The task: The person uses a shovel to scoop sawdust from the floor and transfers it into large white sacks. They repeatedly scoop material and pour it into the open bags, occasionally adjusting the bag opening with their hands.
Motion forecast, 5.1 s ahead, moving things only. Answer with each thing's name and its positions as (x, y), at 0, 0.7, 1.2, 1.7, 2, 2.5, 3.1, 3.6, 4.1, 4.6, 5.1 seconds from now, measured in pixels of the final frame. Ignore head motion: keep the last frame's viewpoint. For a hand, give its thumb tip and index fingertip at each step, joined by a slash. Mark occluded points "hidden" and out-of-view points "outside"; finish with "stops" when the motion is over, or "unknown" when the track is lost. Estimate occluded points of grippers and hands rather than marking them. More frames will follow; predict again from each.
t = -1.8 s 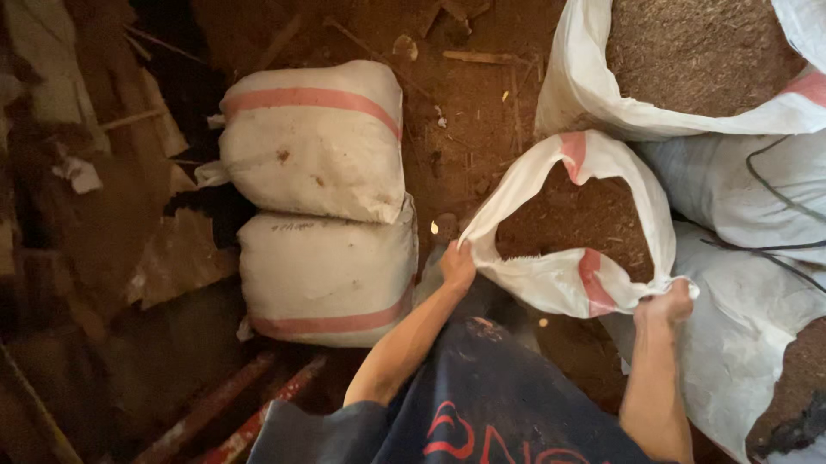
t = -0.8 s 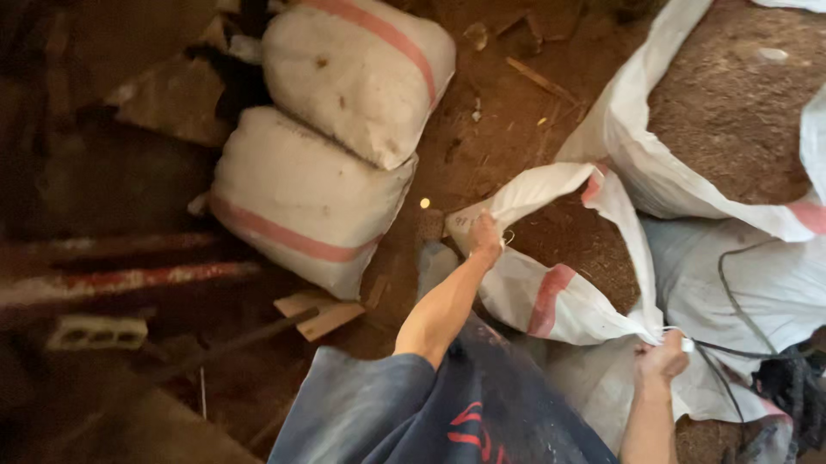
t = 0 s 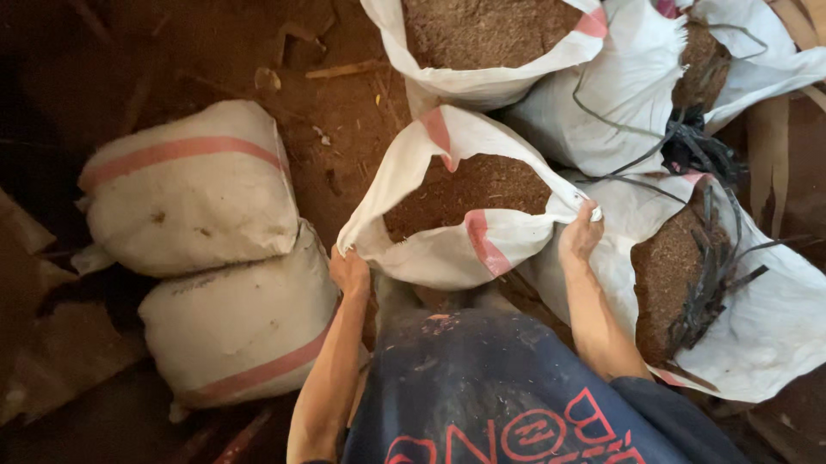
half-filled open white sack with red stripe: (462, 202) (483, 216) (477, 205) (478, 209) (503, 200) (482, 195) (490, 225) (476, 207) (477, 199) (467, 195) (477, 204)
left hand: (349, 246)/(346, 241) (375, 219)/(387, 222) (353, 239)/(363, 242) (349, 236)/(361, 244) (426, 174)/(436, 178) (379, 207)/(389, 201) (395, 214)/(403, 219) (362, 174)/(374, 175) (399, 185)/(376, 176) (424, 199)/(375, 199) (439, 189)/(382, 191)
right hand: (589, 196)/(583, 197) (623, 194)/(602, 203) (593, 237)/(582, 255) (647, 341)/(635, 368) (675, 265)/(666, 270) (613, 250)/(593, 254) (605, 280)/(590, 291) (637, 205)/(627, 218) (629, 222)/(638, 223) (498, 267)/(496, 261) (508, 247)/(511, 210)

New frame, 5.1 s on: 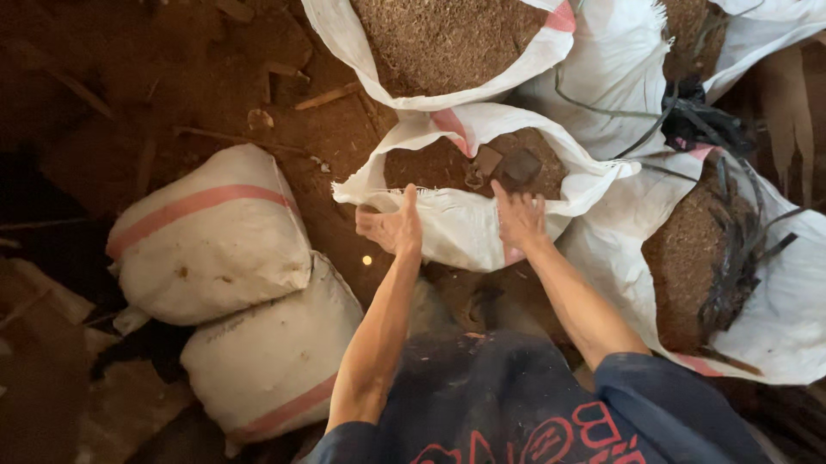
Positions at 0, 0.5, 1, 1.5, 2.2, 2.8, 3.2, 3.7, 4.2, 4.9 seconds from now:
half-filled open white sack with red stripe: (471, 184) (495, 190) (451, 203) (420, 224) (347, 194) stops
left hand: (414, 188)/(359, 207) (396, 216)/(372, 210) (355, 228)/(339, 206) (309, 319)/(285, 313) (345, 350)/(338, 343) (359, 324)/(355, 315) (292, 395)/(285, 388) outside outside outside
right hand: (505, 223)/(496, 185) (561, 287)/(564, 292) (503, 167)/(504, 139) (444, 268)/(443, 258) (457, 275)/(451, 265) (463, 323)/(462, 310) (368, 367)/(362, 343) (317, 397)/(309, 383) (359, 339)/(356, 324) (179, 451)/(193, 447)

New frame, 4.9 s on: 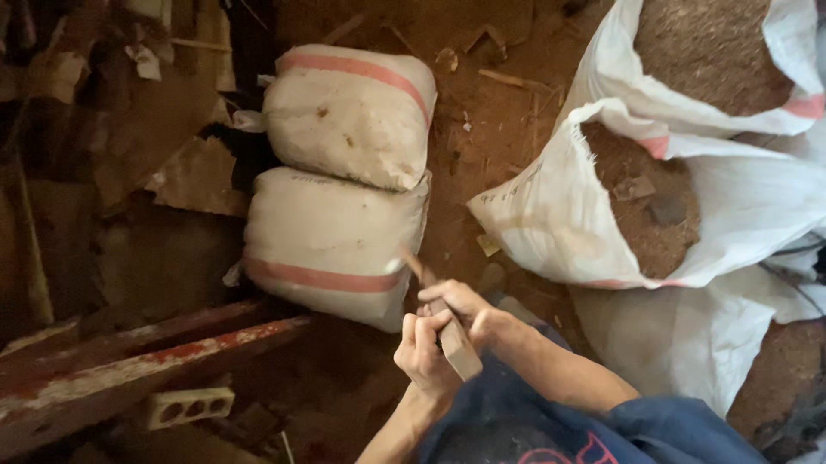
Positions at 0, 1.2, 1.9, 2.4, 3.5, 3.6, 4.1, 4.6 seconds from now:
wooden-handled shovel with flat white blade: (423, 277) (489, 189) (562, 97) (477, 159) (548, 54) (536, 74) (490, 94) (508, 56)
left hand: (489, 316)/(449, 315) (502, 244)/(483, 240) (545, 152)/(537, 147) (482, 192)/(472, 195) (536, 102)/(526, 109) (531, 117)/(519, 122) (489, 135)/(482, 138) (512, 102)/(497, 99)
right hand: (421, 290)/(421, 297) (483, 265)/(496, 271) (519, 180)/(518, 186) (467, 217)/(477, 219) (501, 138)/(496, 150) (499, 158)/(499, 169) (479, 146)/(480, 153) (492, 123)/(492, 135)

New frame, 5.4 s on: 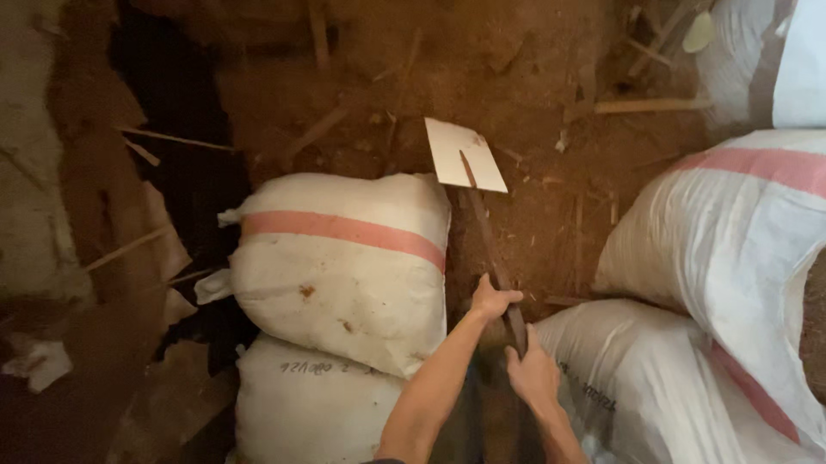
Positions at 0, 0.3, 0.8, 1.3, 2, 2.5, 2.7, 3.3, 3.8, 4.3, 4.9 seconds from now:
wooden-handled shovel with flat white blade: (481, 222) (469, 220) (474, 215) (463, 203) (450, 186) (444, 187) (448, 179) (476, 136) (496, 171) (488, 156) (488, 138)
left hand: (517, 296)/(483, 276) (489, 277)/(490, 287) (503, 275)/(486, 284) (496, 261)/(491, 263) (483, 246)/(476, 249) (476, 239)/(460, 241) (477, 238)/(459, 239) (496, 194)/(483, 198) (519, 233)/(500, 231) (509, 214)/(488, 214) (506, 199)/(490, 200)
right hand: (509, 352)/(530, 329) (492, 353)/(500, 328) (498, 341)/(510, 337) (493, 329)/(501, 315) (491, 303)/(487, 316) (483, 302)/(490, 316) (487, 298)/(486, 316) (492, 265)/(494, 279) (507, 301)/(506, 323) (504, 276)/(504, 288) (500, 255)/(503, 270)

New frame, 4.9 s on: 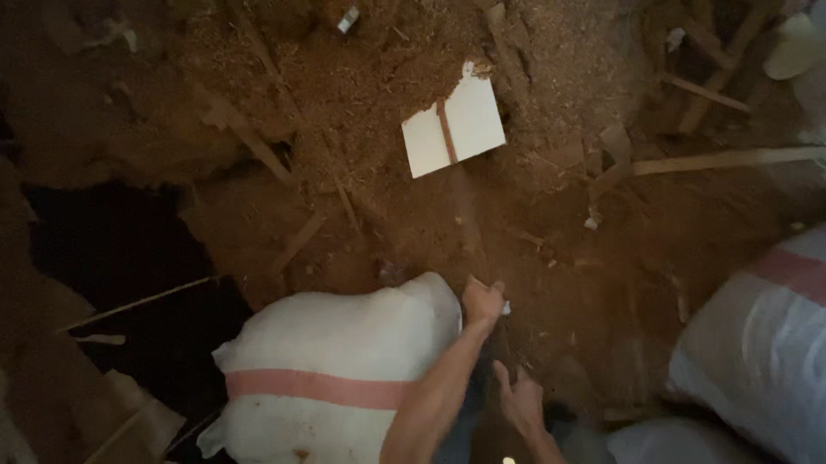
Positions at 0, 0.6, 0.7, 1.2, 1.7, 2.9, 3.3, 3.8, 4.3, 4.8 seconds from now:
wooden-handled shovel with flat white blade: (465, 206) (502, 279) (522, 294) (515, 231) (523, 287) (515, 154) (519, 126) (562, 126) (736, 368) outside
left hand: (498, 282)/(480, 282) (546, 386)/(516, 369) (553, 409)/(522, 392) (565, 342)/(538, 325) (539, 408)/(505, 387) (537, 256)/(512, 246) (533, 215)/(522, 213) (588, 255)/(567, 247) outside/(779, 453) outside
right hand: (496, 365)/(506, 374) (537, 457)/(539, 458) outside (549, 443)/outside (516, 452)/outside (520, 317)/(524, 335) (500, 293)/(521, 297) (549, 367)/(563, 370) outside outside

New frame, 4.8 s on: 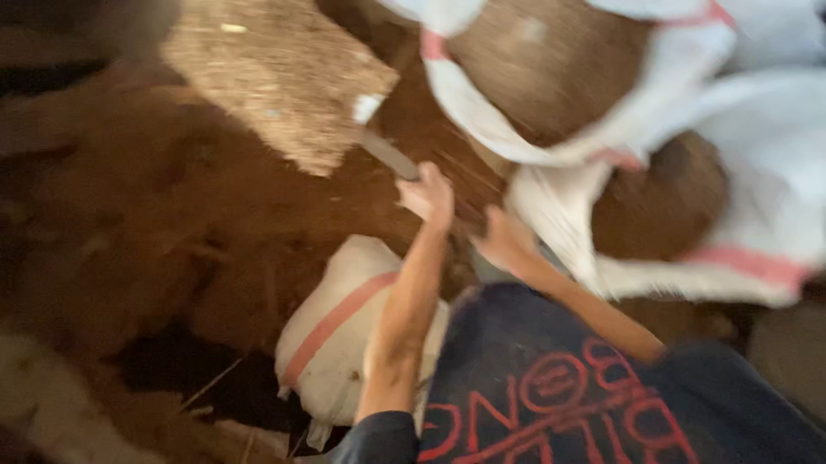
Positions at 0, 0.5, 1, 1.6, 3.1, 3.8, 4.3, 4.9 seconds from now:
half-filled open white sack with red stripe: (658, 206) (658, 206) (592, 193) (576, 196) (557, 138) (543, 193) stops
wooden-handled shovel with flat white blade: (394, 157) (478, 168) (611, 227) (686, 324) (573, 163) (300, 196) (292, 169) (287, 135)
left hand: (423, 162)/(416, 174) (500, 197)/(493, 207) (505, 242)/(499, 231) (485, 250)/(460, 209) (530, 261)/(523, 245) (346, 213)/(348, 214) (335, 214)/(335, 218) (326, 173)/(329, 181)
right hand: (472, 237)/(490, 221) (526, 254)/(542, 234) (653, 300)/(662, 289) (728, 403)/(744, 383) (709, 270)/(714, 229) (355, 272)/(358, 261) (338, 236)/(343, 235) (336, 187)/(343, 187)

